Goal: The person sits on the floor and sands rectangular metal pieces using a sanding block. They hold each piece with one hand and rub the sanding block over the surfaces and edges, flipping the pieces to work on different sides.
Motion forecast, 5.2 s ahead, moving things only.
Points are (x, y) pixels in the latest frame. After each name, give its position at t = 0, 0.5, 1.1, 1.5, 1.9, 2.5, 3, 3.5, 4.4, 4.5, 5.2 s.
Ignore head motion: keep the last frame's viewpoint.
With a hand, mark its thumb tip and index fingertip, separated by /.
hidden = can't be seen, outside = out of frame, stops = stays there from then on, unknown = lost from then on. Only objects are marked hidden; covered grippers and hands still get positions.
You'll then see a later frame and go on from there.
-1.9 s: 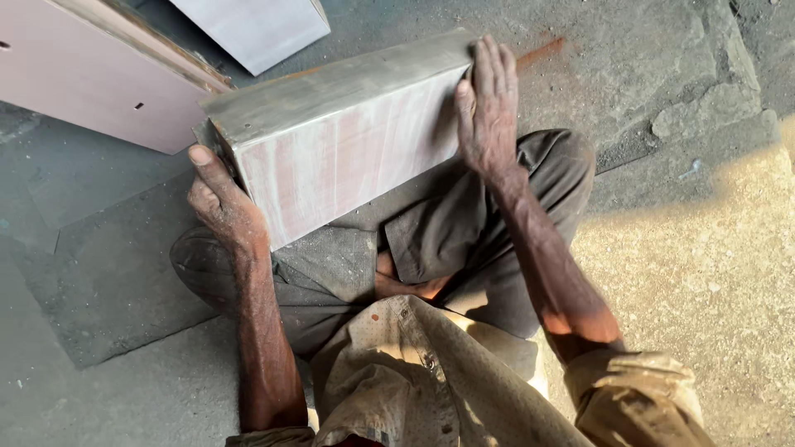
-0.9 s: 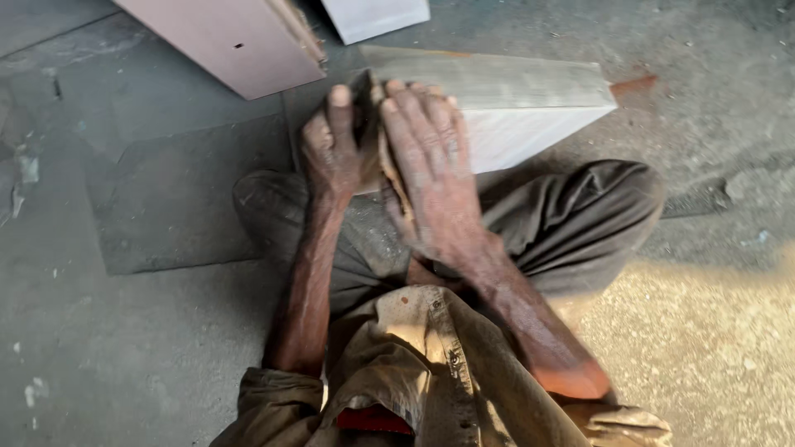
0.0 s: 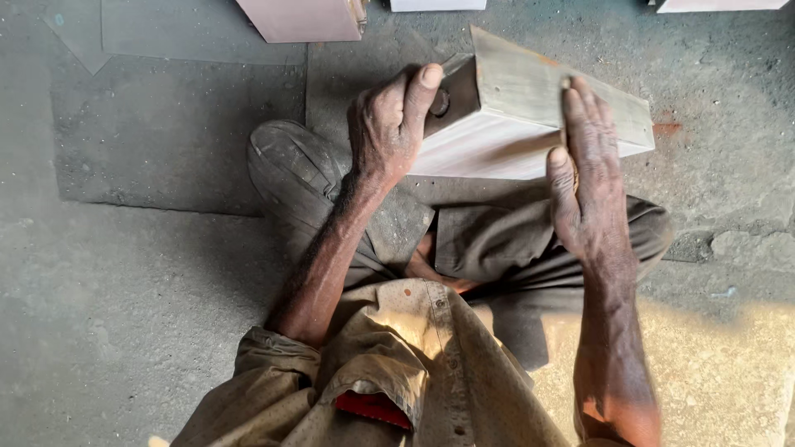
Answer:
rectangular metal box with pink-white face: (522, 118) (517, 143) (541, 142) (524, 132) (496, 128) (496, 123) (523, 110) (475, 122) (437, 109) (484, 113) (512, 112)
folded sandpaper sanding pad: (568, 137) (545, 153) (478, 165) (460, 149) (442, 133) (416, 111) (402, 96) (472, 94) (569, 89) (583, 88) (504, 95)
left hand: (428, 73)/(428, 95) (385, 103)/(386, 122) (397, 107)/(392, 128) (415, 93)/(405, 118) (378, 81)/(377, 119) (358, 68)/(368, 107) (397, 66)/(403, 73) (350, 68)/(369, 114) (352, 43)/(358, 89) (381, 44)/(376, 87) (400, 59)/(405, 88)
right hand: (524, 158)/(543, 87) (577, 158)/(590, 111) (493, 185)/(516, 114) (527, 180)/(580, 128) (590, 131)/(648, 98) (426, 144)/(480, 93) (424, 149)/(471, 92) (466, 147)/(507, 87) (532, 104)/(576, 71) (531, 109)/(577, 71) (484, 135)/(534, 80)

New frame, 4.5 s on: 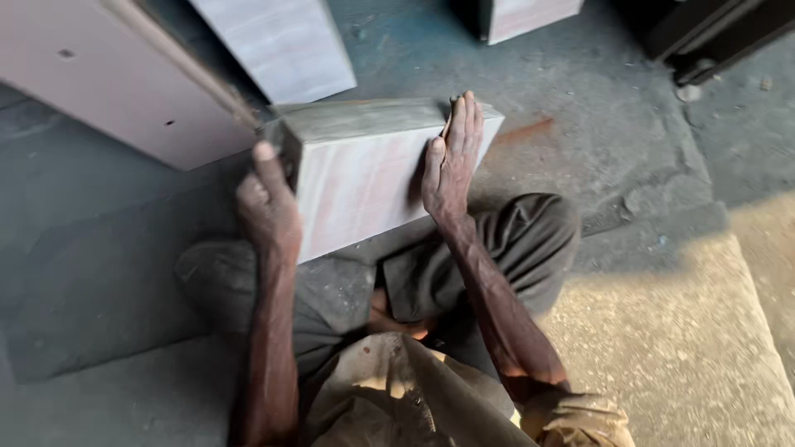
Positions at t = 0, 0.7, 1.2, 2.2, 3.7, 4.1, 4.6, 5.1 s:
rectangular metal box with pink-white face: (379, 171) (398, 164) (366, 181) (402, 169) (390, 206) (379, 214) (373, 215) (367, 217)
folded sandpaper sanding pad: (448, 124) (382, 155) (443, 155) (529, 156) (471, 204) (467, 207) (452, 206) (421, 150)
left hand: (260, 153)/(277, 183) (280, 159)/(302, 175) (237, 181)/(269, 206) (287, 180)/(306, 186) (274, 216)/(289, 225) (266, 222)/(278, 234) (261, 226)/(269, 246) (257, 224)/(258, 249)
right hand: (415, 154)/(439, 112) (381, 192)/(400, 135) (472, 138)/(465, 113) (518, 171)/(539, 145) (449, 183)/(484, 166) (442, 188)/(479, 171) (440, 199)/(475, 180) (417, 155)/(454, 136)

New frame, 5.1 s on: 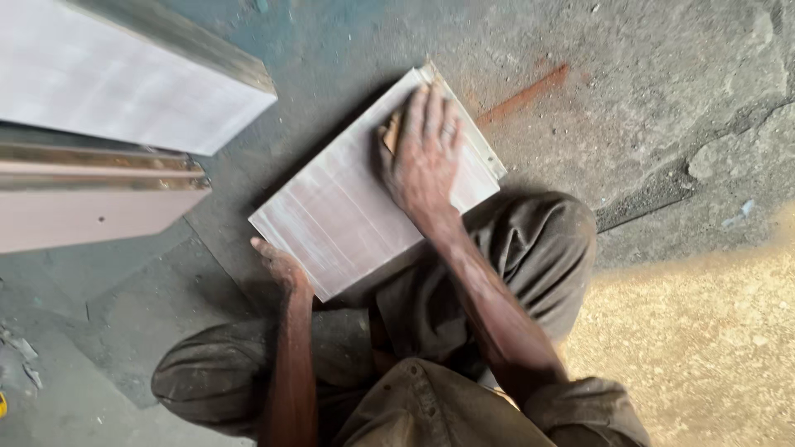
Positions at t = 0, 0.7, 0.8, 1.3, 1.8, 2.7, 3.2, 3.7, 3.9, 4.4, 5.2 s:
rectangular metal box with pink-white face: (370, 186) (371, 183) (367, 181) (370, 178) (376, 183) (373, 196) (368, 197) (360, 192) (354, 185) (353, 182) (373, 183)
folded sandpaper sanding pad: (394, 130) (460, 205) (421, 156) (384, 107) (423, 116) (395, 119) (389, 114) (434, 194) (406, 172) (376, 120) (381, 103)
right hand: (391, 137)/(432, 98) (439, 187)/(473, 154) (422, 158)/(452, 121) (422, 133)/(425, 86) (408, 136)/(438, 91) (398, 144)/(429, 86) (385, 147)/(420, 95) (429, 189)/(463, 145) (412, 177)/(443, 133) (397, 139)/(416, 95) (397, 119)/(423, 76)

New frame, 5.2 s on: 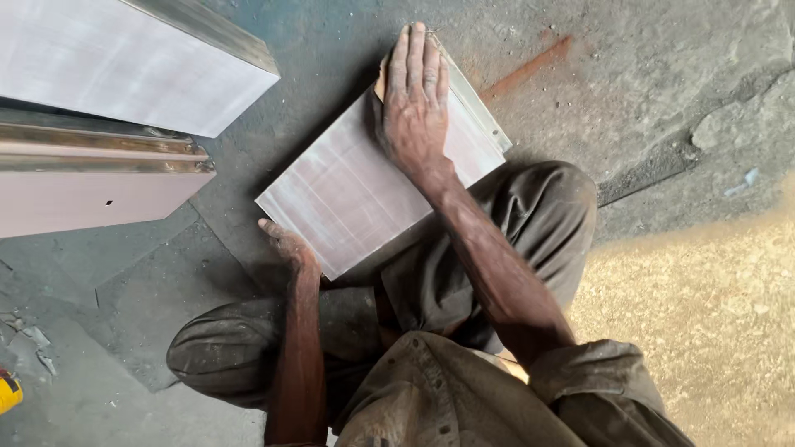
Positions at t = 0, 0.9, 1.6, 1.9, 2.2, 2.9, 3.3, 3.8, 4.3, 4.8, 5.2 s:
rectangular metal box with pink-white face: (375, 168) (368, 158) (371, 162) (372, 164) (370, 166) (385, 151) stops
folded sandpaper sanding pad: (383, 82) (456, 167) (455, 150) (392, 58) (424, 108) (509, 88) (454, 12) (462, 18) (536, 92) (465, 36) (444, 5)
left hand: (258, 216)/(274, 225) (254, 222)/(271, 224) (253, 217)/(272, 216) (256, 215)/(273, 226) (254, 219)/(270, 224) (264, 214)/(283, 217) (268, 214)/(288, 213) (268, 210)/(286, 208) (266, 208)/(286, 204) (263, 212)/(278, 213) (267, 211)/(284, 215)
right hand: (398, 99)/(424, 53) (439, 163)/(475, 127) (436, 157)/(467, 110) (385, 98)/(422, 43) (415, 134)/(450, 86) (478, 100)/(517, 70) (425, 32)/outside (429, 36)/(474, 1) (509, 101)/(535, 69) (447, 45)/(492, 24) (422, 20)/(456, 6)

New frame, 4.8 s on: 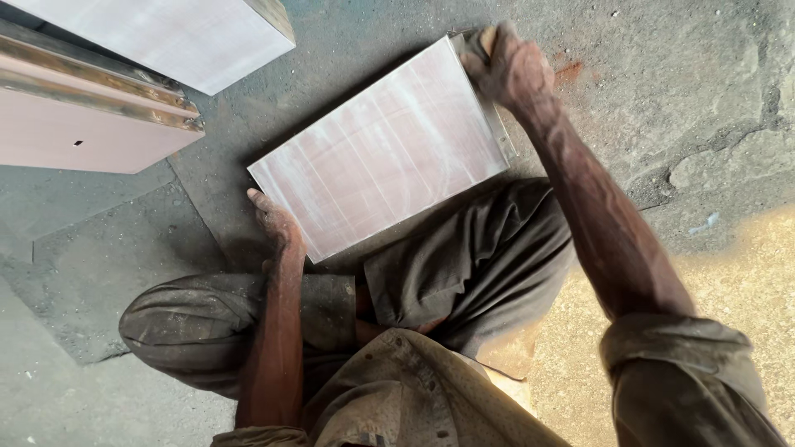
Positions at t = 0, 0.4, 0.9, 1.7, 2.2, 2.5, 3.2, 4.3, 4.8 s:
rectangular metal box with pink-white face: (381, 149) (382, 148) (381, 142) (381, 155) (376, 154) (379, 153) (377, 142) (386, 119) (413, 129)
folded sandpaper sanding pad: (479, 47) (465, 13) (549, 113) (500, 66) (491, 73) (485, 58) (517, 118) (586, 135) (580, 183)
left hand: (245, 186)/(259, 190) (249, 186)/(264, 194) (251, 183)/(262, 184) (251, 192)/(270, 197) (253, 194)/(265, 202) (254, 193)/(265, 196) (251, 183)/(265, 184) (258, 152)/(284, 147) (297, 177)/(326, 160)
right hand: (462, 53)/(506, 42) (442, 23)/(475, 17) (529, 106)/(554, 98) (446, 66)/(484, 41) (461, 70)/(491, 60) (456, 53)/(467, 55) (505, 120)/(513, 107) (609, 129)/(603, 124) (589, 200)/(626, 152)

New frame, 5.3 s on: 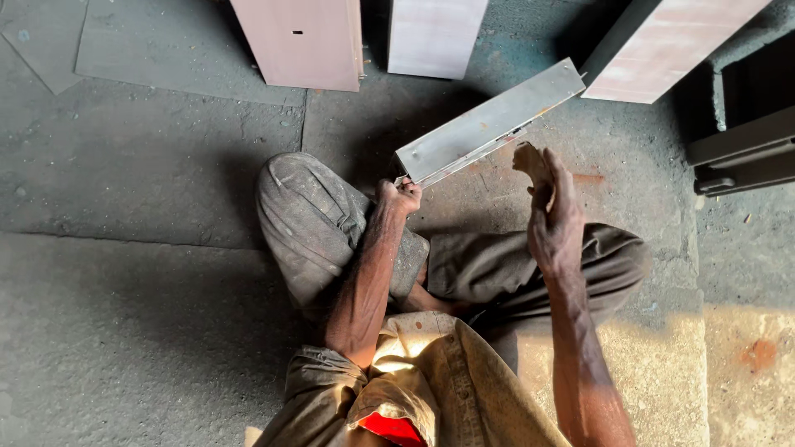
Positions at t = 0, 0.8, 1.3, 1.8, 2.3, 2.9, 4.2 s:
rectangular metal box with pink-white face: (491, 127) (505, 145) (507, 145) (492, 146) (499, 138) (495, 147) (484, 145)
folded sandpaper sanding pad: (533, 168) (425, 170) (457, 147) (542, 124) (545, 106) (445, 165) (488, 153)
left hand: (399, 169)/(403, 163) (395, 191)/(405, 192) (397, 191)/(404, 194) (393, 192)/(400, 196) (395, 184)/(405, 184) (381, 192)/(399, 194) (377, 186)/(393, 190)
right hand: (544, 180)/(547, 149) (455, 158)/(475, 114) (443, 185)/(448, 145) (508, 132)/(541, 94) (492, 127)/(521, 88) (446, 178)/(456, 134) (476, 159)/(495, 119)

